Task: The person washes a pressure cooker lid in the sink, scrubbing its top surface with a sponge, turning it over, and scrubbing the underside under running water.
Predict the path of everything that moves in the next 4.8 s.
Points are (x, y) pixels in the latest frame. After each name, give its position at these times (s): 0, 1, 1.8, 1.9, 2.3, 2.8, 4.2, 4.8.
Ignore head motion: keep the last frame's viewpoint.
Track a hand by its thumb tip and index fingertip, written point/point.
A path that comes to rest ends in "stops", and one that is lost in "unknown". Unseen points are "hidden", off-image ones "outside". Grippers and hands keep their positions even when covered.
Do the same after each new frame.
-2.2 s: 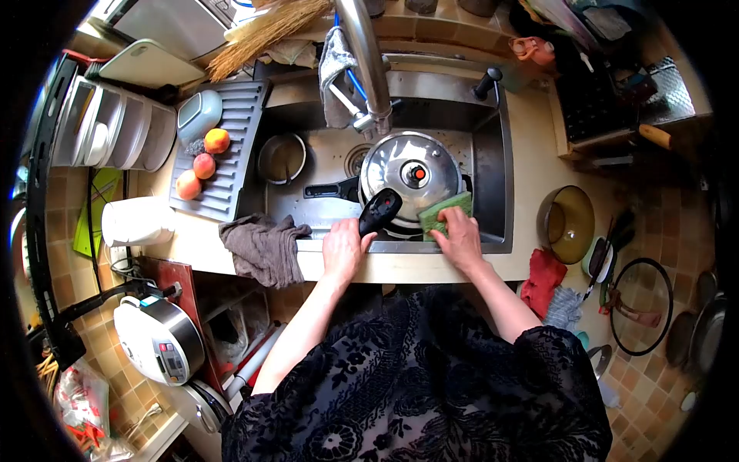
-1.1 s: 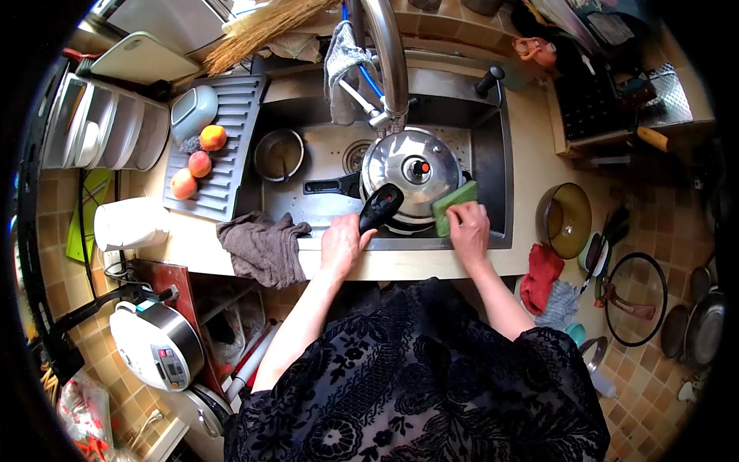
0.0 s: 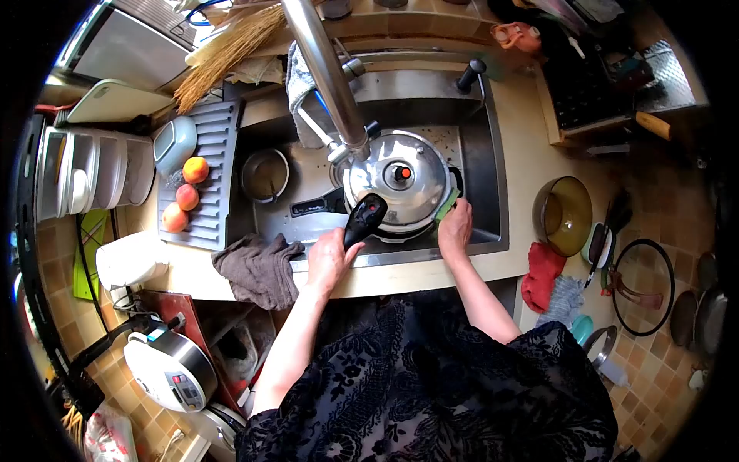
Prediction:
steel pressure cooker lid with black handle: (396, 180) (396, 181) (394, 181) (396, 181) (392, 182) (393, 182) (387, 188) (384, 205)
green scouring sponge: (447, 204) (445, 212) (458, 203) (441, 211) (449, 171) hidden (372, 132) (336, 160)
right hand: (450, 207)/(453, 205) (428, 222)/(427, 217) (457, 194)/(462, 191) (445, 195)/(450, 191) (445, 172)/(449, 169) (399, 134)/(399, 125) (374, 138)/(376, 127) (350, 179)/(345, 180)

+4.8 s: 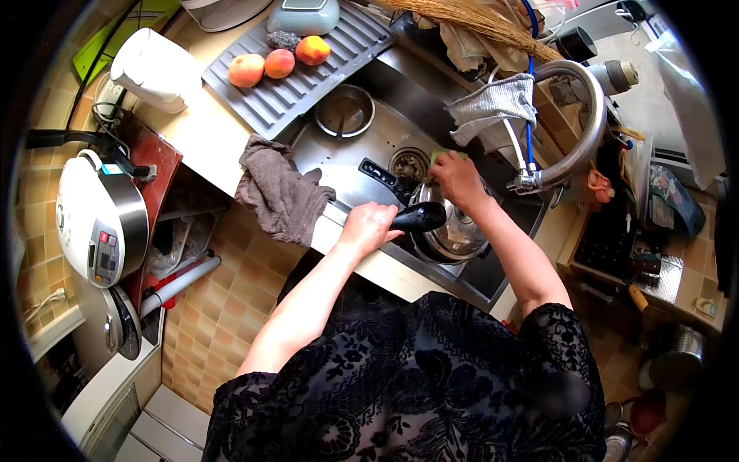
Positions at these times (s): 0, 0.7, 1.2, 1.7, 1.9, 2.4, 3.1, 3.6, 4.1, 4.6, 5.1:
steel pressure cooker lid with black handle: (450, 222) (454, 217) (455, 214) (460, 214) (462, 215) (464, 215) (465, 216) (465, 216) (459, 215) stops
green scouring sponge: (440, 158) (442, 171) (448, 173) (483, 177) (497, 204) (465, 244) (468, 258) (453, 202) (461, 189) (464, 198) (467, 198)
right hand: (438, 181)/(433, 179) (434, 195)/(426, 193) (429, 194)/(423, 188) (486, 180)/(487, 174) (495, 208)/(498, 203) (447, 245)/(448, 238) (446, 256)/(449, 250) (426, 190)/(435, 184) (429, 178)/(437, 179) (426, 192)/(430, 191) (434, 187)/(435, 187)

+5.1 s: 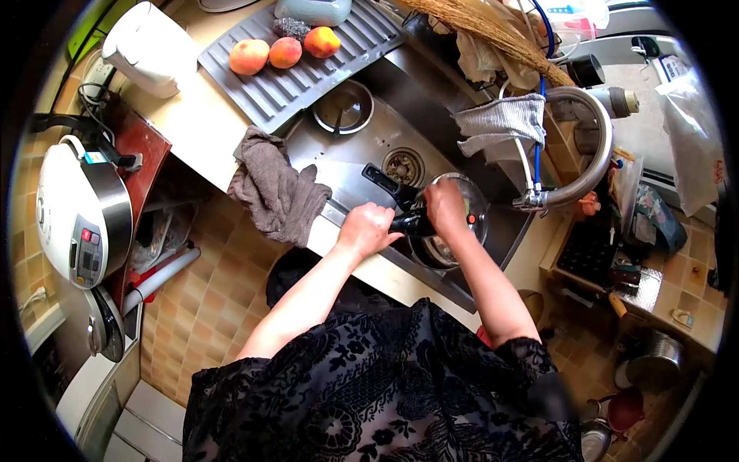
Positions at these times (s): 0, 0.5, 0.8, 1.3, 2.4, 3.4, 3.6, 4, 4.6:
green scouring sponge: (463, 204) (474, 194) (480, 187) (462, 183) (467, 181) (481, 252) (467, 257) (468, 267) (494, 252)
right hand: (431, 192)/(432, 191) (454, 178)/(457, 179) (449, 185)/(449, 184) (437, 200)/(433, 197) (432, 191)/(432, 191) (486, 230)/(485, 229) (463, 250)/(480, 246) (458, 257)/(461, 240) (476, 246)/(472, 234)

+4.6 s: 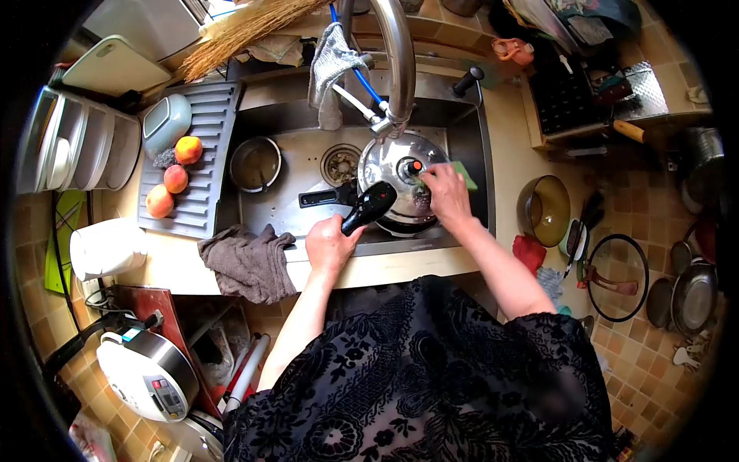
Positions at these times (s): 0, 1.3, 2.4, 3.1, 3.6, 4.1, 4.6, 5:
green scouring sponge: (457, 177) (439, 193) (399, 211) (437, 126) (425, 155) (414, 192) (412, 184) (449, 153)
right hand: (436, 184)/(423, 177) (426, 193)/(419, 186) (386, 177)/(393, 175) (408, 148)/(404, 149) (427, 163)/(426, 153) (418, 199)/(413, 182) (392, 185)/(392, 180) (437, 179)/(423, 171)

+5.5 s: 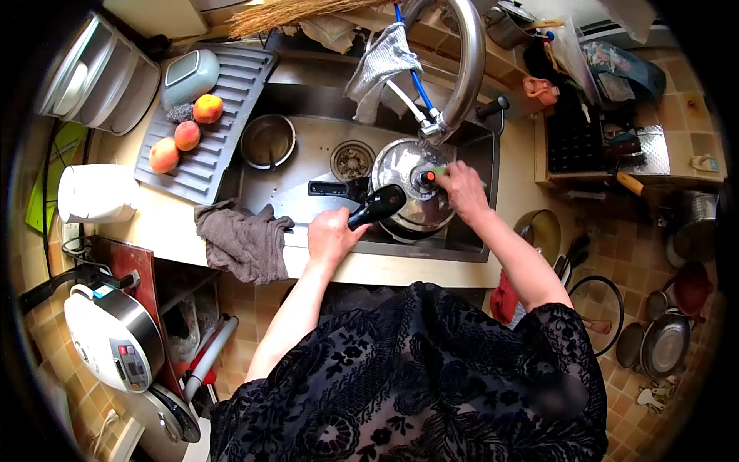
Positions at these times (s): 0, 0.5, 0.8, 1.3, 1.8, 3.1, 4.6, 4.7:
steel pressure cooker lid with black handle: (416, 185) (415, 185) (413, 186) (406, 179) (403, 177) (420, 181) stops
green scouring sponge: (445, 172) (405, 218) (404, 175) (384, 155) (414, 186) (464, 189) (462, 231) (440, 229)
right hand: (450, 186)/(439, 180) (403, 181)/(408, 181) (396, 144)/(400, 142) (387, 163)/(383, 159) (379, 185)/(376, 181) (463, 196)/(462, 184) (444, 226)/(441, 212) (424, 228)/(419, 215)

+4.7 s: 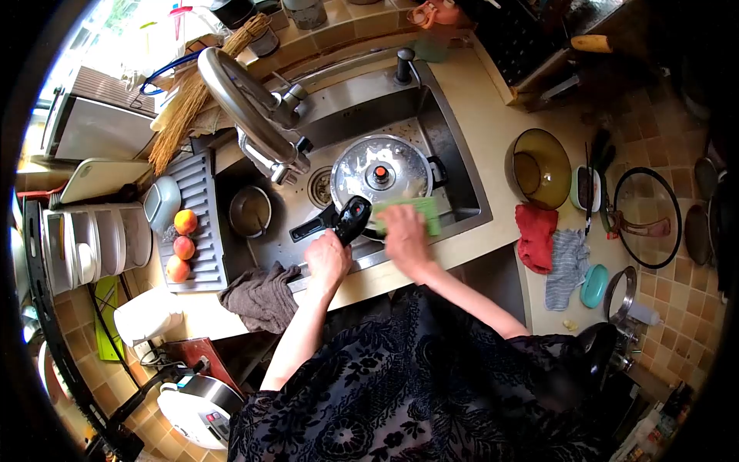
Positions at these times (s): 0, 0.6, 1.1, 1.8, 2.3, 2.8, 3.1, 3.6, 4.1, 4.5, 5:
steel pressure cooker lid with black handle: (382, 180) (379, 138) (377, 165) (370, 198) (377, 205) (377, 219) (376, 210) (345, 197) (348, 203) stops
green scouring sponge: (412, 216) (468, 182) (462, 177) (352, 158) (343, 208) (406, 202) (353, 175) (380, 193) (389, 192) (371, 213) (380, 213)
left hand: (349, 245)/(331, 242) (335, 214)/(321, 210) (380, 251)/(368, 265) (367, 258)/(361, 275) (353, 254)/(349, 269) (346, 253)/(334, 269) (351, 259)/(334, 259) (326, 255)/(305, 248) (329, 258)/(306, 250) stops
right hand: (395, 224)/(384, 214) (475, 182)/(479, 168) (465, 185)/(473, 162) (359, 148)/(353, 141) (349, 219)/(329, 211) (409, 214)/(394, 206) (364, 187)/(360, 182) (393, 214)/(381, 215) (398, 217)/(384, 219) (380, 231)/(365, 225) (381, 228)/(368, 219)

